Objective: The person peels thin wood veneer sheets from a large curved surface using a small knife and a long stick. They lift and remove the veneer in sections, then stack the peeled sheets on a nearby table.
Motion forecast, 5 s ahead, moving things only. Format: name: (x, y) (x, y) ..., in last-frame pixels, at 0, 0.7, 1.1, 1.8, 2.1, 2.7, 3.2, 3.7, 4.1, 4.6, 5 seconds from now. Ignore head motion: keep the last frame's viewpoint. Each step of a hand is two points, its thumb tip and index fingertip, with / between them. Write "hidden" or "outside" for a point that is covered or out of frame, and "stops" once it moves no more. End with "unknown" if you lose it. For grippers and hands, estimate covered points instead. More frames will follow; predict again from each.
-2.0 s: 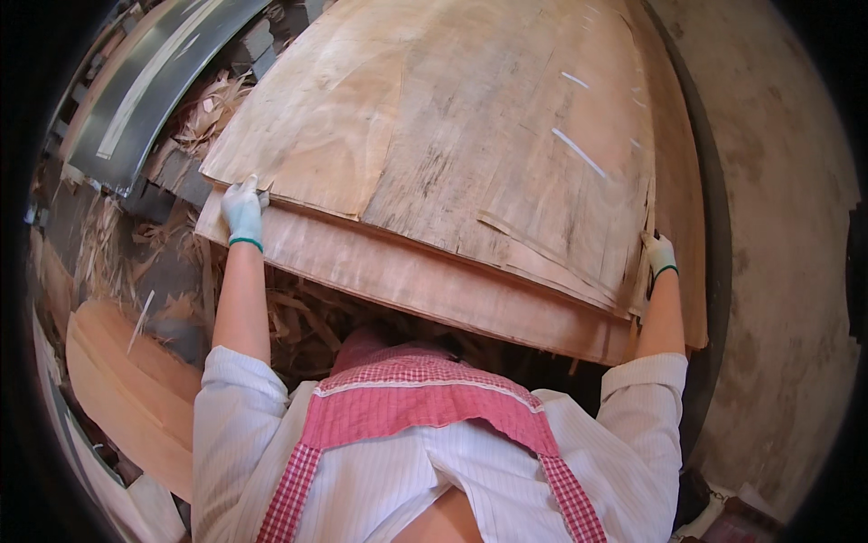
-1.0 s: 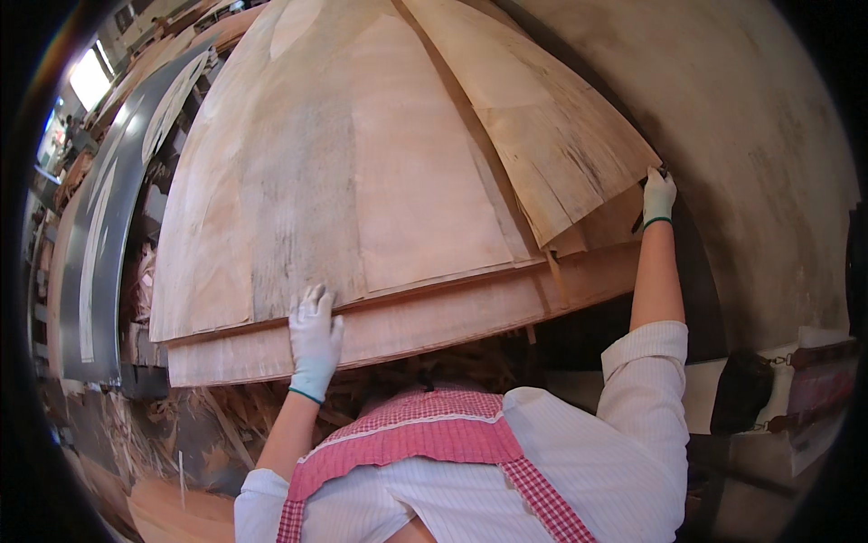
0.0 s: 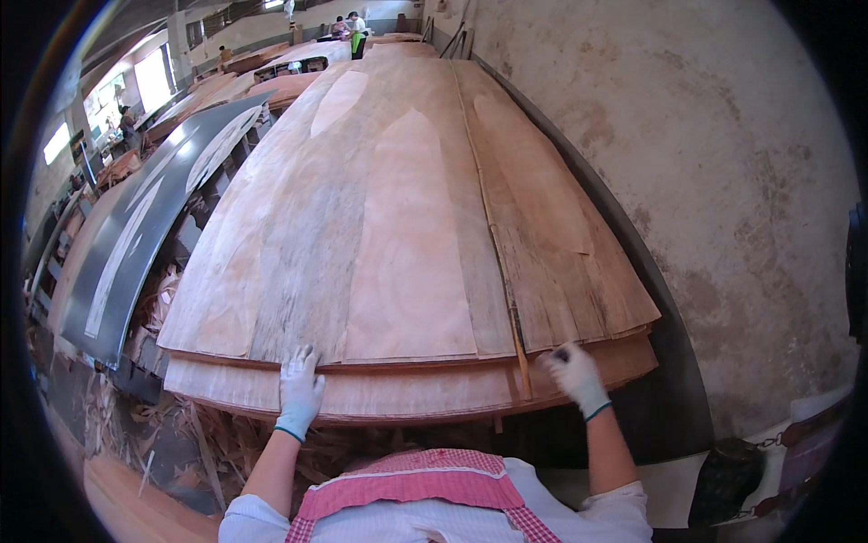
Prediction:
long bamboo stick: (491, 224) (449, 186) (211, 277) (144, 271) (143, 257) (116, 294) (108, 315) (92, 324) (83, 316) (68, 347) (80, 344)
small dark knife: (560, 356) (490, 352) (206, 405) (141, 320) (147, 282) (121, 308) (106, 342) (94, 350) (89, 338) (82, 399) (90, 393)
large veneer sheet with grey streaks: (407, 217) (353, 186) stops
left hand: (319, 380)/(315, 354) (291, 377)/(285, 354) (182, 421)/(201, 420) (120, 388)/(123, 391) (102, 380)/(106, 382) (85, 398)/(87, 398) (85, 411)/(86, 408) (67, 403)/(69, 403) (82, 437)/(85, 437) unknown
right hand: (548, 359)/(560, 357) (470, 324)/(475, 337) (198, 403)/(206, 412) (139, 306)/(142, 318) (143, 271)/(148, 278) (118, 299)/(123, 303) (102, 325)/(107, 328) (90, 339)/(94, 344) (85, 327)/(88, 328) (74, 384)/(80, 388) (82, 377)/(89, 381)

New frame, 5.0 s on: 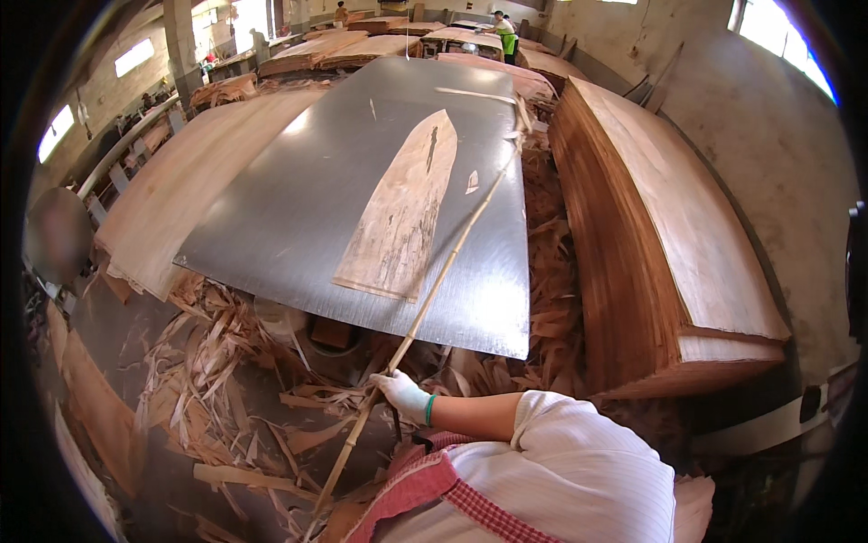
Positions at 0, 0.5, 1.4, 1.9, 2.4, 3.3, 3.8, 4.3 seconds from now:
long bamboo stick: (423, 312) (411, 264) (344, 249) (266, 254) (156, 268) (124, 228) (152, 245) (166, 260)
small dark knife: (393, 405) (419, 302) (328, 297) (288, 294) (146, 282) (155, 287) (167, 304) (168, 301)
large veneer sheet with a hole: (203, 176) (203, 176) (203, 176) (203, 176) (203, 176) (203, 176) (203, 176) (160, 256)
long pointed veneer scrap with dark marks: (403, 210) (403, 210) (355, 283) (205, 332) stops
left hand: outside/(291, 541) (311, 483)/(305, 477) (238, 390)/(235, 390) (161, 399)/(157, 393) (98, 392)/(98, 385) (111, 272)/(111, 276) (130, 276)/(133, 285) (146, 291)/(147, 294)
right hand: (368, 375)/(373, 380) (405, 274)/(400, 293) (303, 356)/(302, 355) (291, 266)/(281, 271) (145, 262)/(147, 267) (152, 288)/(152, 290) (163, 302)/(167, 307) (167, 299)/(170, 301)

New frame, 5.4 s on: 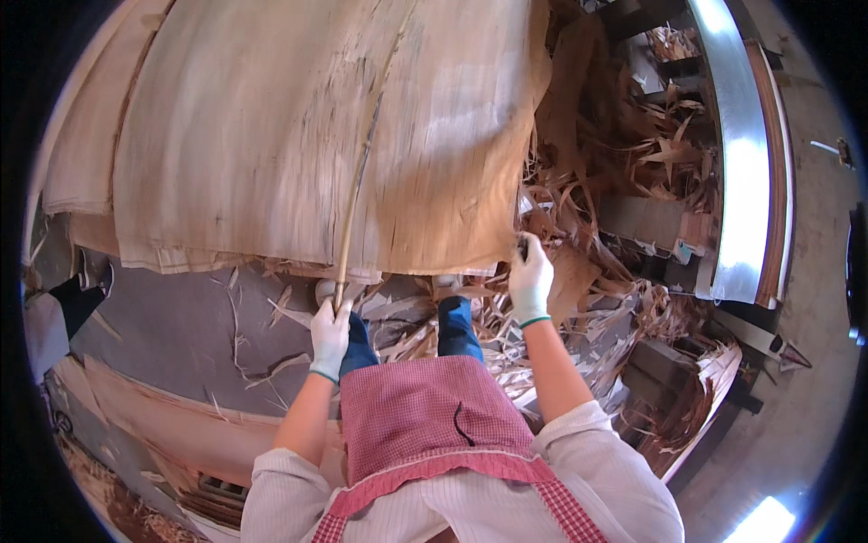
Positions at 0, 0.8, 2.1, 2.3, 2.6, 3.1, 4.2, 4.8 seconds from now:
long bamboo stick: (366, 147) (418, 141) hidden hidden hidden hidden hidden hidden
small dark knife: (522, 248) (540, 239) (288, 239) (292, 265) (378, 229) (316, 207) (742, 397) (783, 316)
large veneer sheet with a hole: (339, 136) (345, 143) (282, 55) (269, 59) (256, 70) (205, 71) (631, 135) (727, 144)
left hand: (349, 302)/(347, 310) (411, 269)/(409, 276) (396, 294)/(398, 287) (337, 293)/(340, 288) (356, 278)/(352, 284) (287, 292)/(324, 298) (368, 350)/(366, 321) (699, 234)/(689, 225)
right hand: (516, 247)/(522, 239) (535, 242)/(539, 241) (282, 249)/(290, 239) (279, 273)/(283, 255) (363, 234)/(376, 231) (290, 207)/(293, 211) (735, 393)/(733, 396) (780, 314)/(779, 315)

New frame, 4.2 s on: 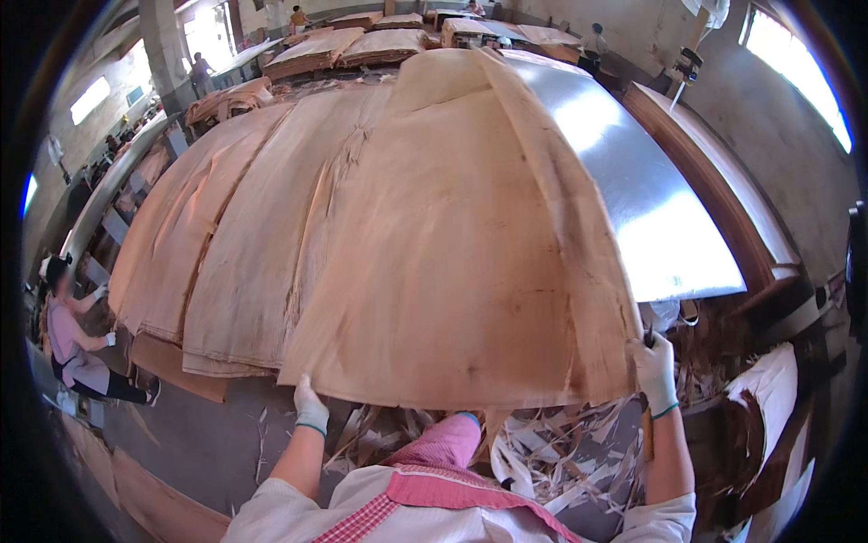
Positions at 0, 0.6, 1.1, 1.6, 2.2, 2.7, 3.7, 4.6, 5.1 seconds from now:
long bamboo stick: hidden hidden hidden hidden hidden (706, 272) (720, 295) (723, 234) (713, 228)
small dark knife: (648, 339) (721, 254) (735, 246) (719, 263) (710, 276) (713, 294) (729, 324) (752, 334) (735, 320)
large veneer sheet with a hole: (468, 244) (599, 183) (630, 204) (635, 213) (640, 193) (656, 192) hidden (666, 196) (670, 197)
left hand: (305, 372)/(312, 369) (484, 261)/(486, 263) (607, 264)/(608, 265) (614, 292)/(612, 293) (598, 302)/(595, 302) (617, 291)/(607, 291) unknown
right hand: (633, 342)/(632, 347) (714, 256)/(716, 259) (729, 247)/(731, 248) (714, 261)/(713, 263) (708, 276)/(709, 276) (715, 297)/(716, 295) (728, 322)/(730, 324) (752, 335)/(754, 334) (733, 318)/(733, 321)

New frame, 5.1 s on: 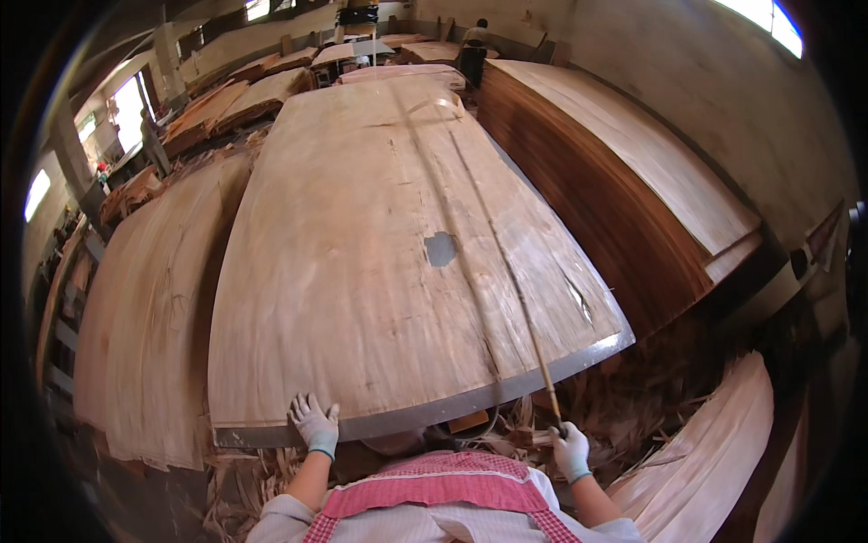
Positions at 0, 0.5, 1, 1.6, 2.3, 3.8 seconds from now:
long bamboo stick: (507, 265) (477, 251) (345, 268) (311, 264) (320, 261) (318, 280)
small dark knife: (562, 432) (511, 414) (462, 405) (527, 375) (543, 368) hidden
large veneer sheet with a hole: (387, 244) (372, 253) (404, 276) (383, 256) (388, 257) (367, 265)
left hand: (335, 407)/(309, 395) (346, 390)/(323, 376) (341, 359)/(343, 367) (287, 416)/(304, 424) (305, 413)/(314, 415) (310, 422)/(319, 421)
right hand: (555, 430)/(561, 431) (503, 412)/(504, 418) (461, 402)/(456, 399) (535, 354)/(532, 358) (542, 356)/(546, 360) (548, 362)/(552, 364)

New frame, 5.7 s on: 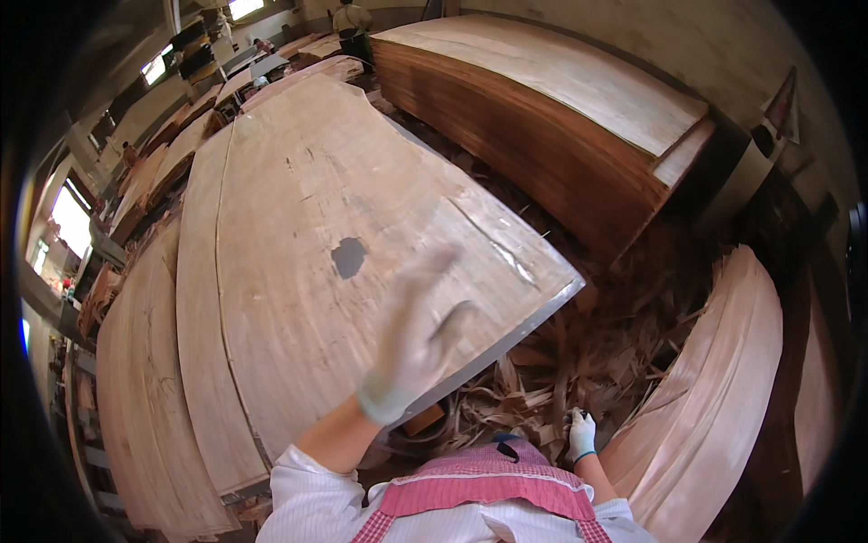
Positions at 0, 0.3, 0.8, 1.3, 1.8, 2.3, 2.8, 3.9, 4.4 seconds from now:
small dark knife: (580, 415) (635, 409) (642, 317) (634, 239) (551, 169) (518, 133) (402, 102) (351, 92) (357, 109)
large veneer sheet with a hole: (332, 238) (332, 238) (332, 238) (332, 238) (332, 238) (332, 238) (332, 238) (332, 238) (314, 195)
left hand: (458, 312)/(441, 267) (510, 322)/(500, 307) (513, 248)/(502, 242) (494, 243)/(479, 236) (501, 196)/(488, 193) (459, 138)/(454, 140) (421, 137)/(419, 142) (368, 101)/(370, 106) (365, 125)/(381, 138)
right hand: (577, 407)/(571, 413) (644, 382)/(635, 389) (638, 311)/(631, 323) (628, 239)/(625, 249) (545, 165)/(547, 177) (510, 135)/(512, 142) (399, 105)/(401, 109) (354, 89)/(357, 92) (355, 105)/(352, 108)

